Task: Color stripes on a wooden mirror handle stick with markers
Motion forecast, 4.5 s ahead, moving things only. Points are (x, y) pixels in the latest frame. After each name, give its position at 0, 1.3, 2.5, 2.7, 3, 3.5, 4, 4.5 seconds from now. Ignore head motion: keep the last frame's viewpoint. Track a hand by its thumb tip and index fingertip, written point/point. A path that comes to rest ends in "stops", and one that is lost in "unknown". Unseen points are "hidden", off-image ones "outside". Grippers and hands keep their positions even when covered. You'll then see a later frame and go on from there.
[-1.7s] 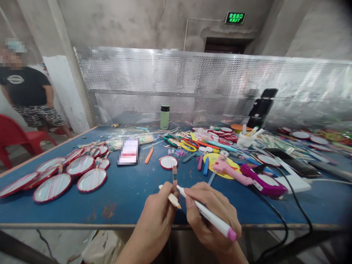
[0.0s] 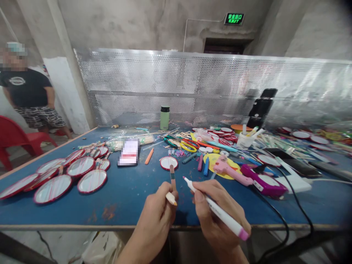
white marker with pink end: (217, 210) (204, 216) (208, 217) (207, 216) (205, 216) (207, 217) (204, 216) (208, 216)
right hand: (198, 193)/(194, 188) (189, 200)/(183, 197) (192, 197)/(186, 195) stops

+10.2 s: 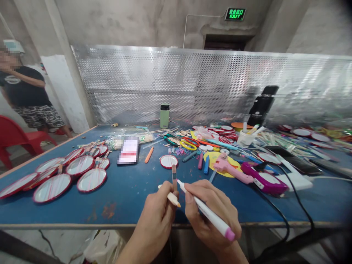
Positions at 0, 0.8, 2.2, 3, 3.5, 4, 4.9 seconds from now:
white marker with pink end: (206, 210) (207, 217) (205, 214) (208, 213) (212, 218) (206, 217) (206, 218)
right hand: (192, 192)/(187, 191) (191, 197)/(185, 197) (190, 195)/(185, 194) (192, 194)/(186, 192) (195, 196)/(190, 194) (190, 196)/(185, 196) (190, 198)/(184, 197)

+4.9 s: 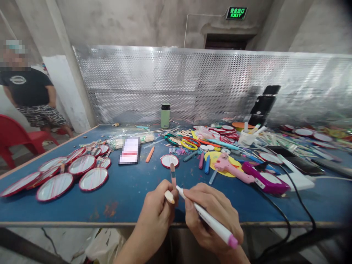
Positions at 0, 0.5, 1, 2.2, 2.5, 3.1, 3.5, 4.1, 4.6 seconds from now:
white marker with pink end: (207, 217) (203, 216) (204, 217) (206, 217) (207, 217) (221, 219) (215, 166) (197, 166) (198, 163)
right hand: (191, 197)/(185, 197) (189, 197)/(183, 197) (189, 197)/(183, 197) (190, 196)/(185, 197) (191, 196)/(186, 196) (199, 200)/(194, 197) (214, 163)/(206, 161) (197, 161)/(198, 164) (192, 155)/(194, 157)

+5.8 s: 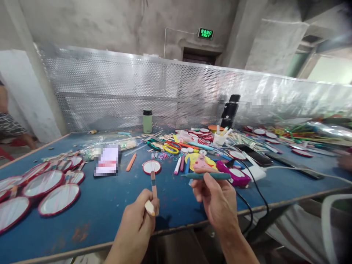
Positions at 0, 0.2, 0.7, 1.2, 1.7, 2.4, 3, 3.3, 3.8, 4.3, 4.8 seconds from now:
teal marker: (208, 176) (200, 197) (174, 211) (175, 210) (174, 211) (176, 209) (175, 210) (174, 212) (175, 211) (175, 212) (172, 213)
right hand: (203, 173)/(196, 172) (190, 190)/(187, 186) (175, 201)/(167, 200) (171, 201)/(163, 201) (171, 203)/(163, 204) (173, 201)/(165, 201) (173, 201)/(165, 202) (170, 204)/(163, 204) stops

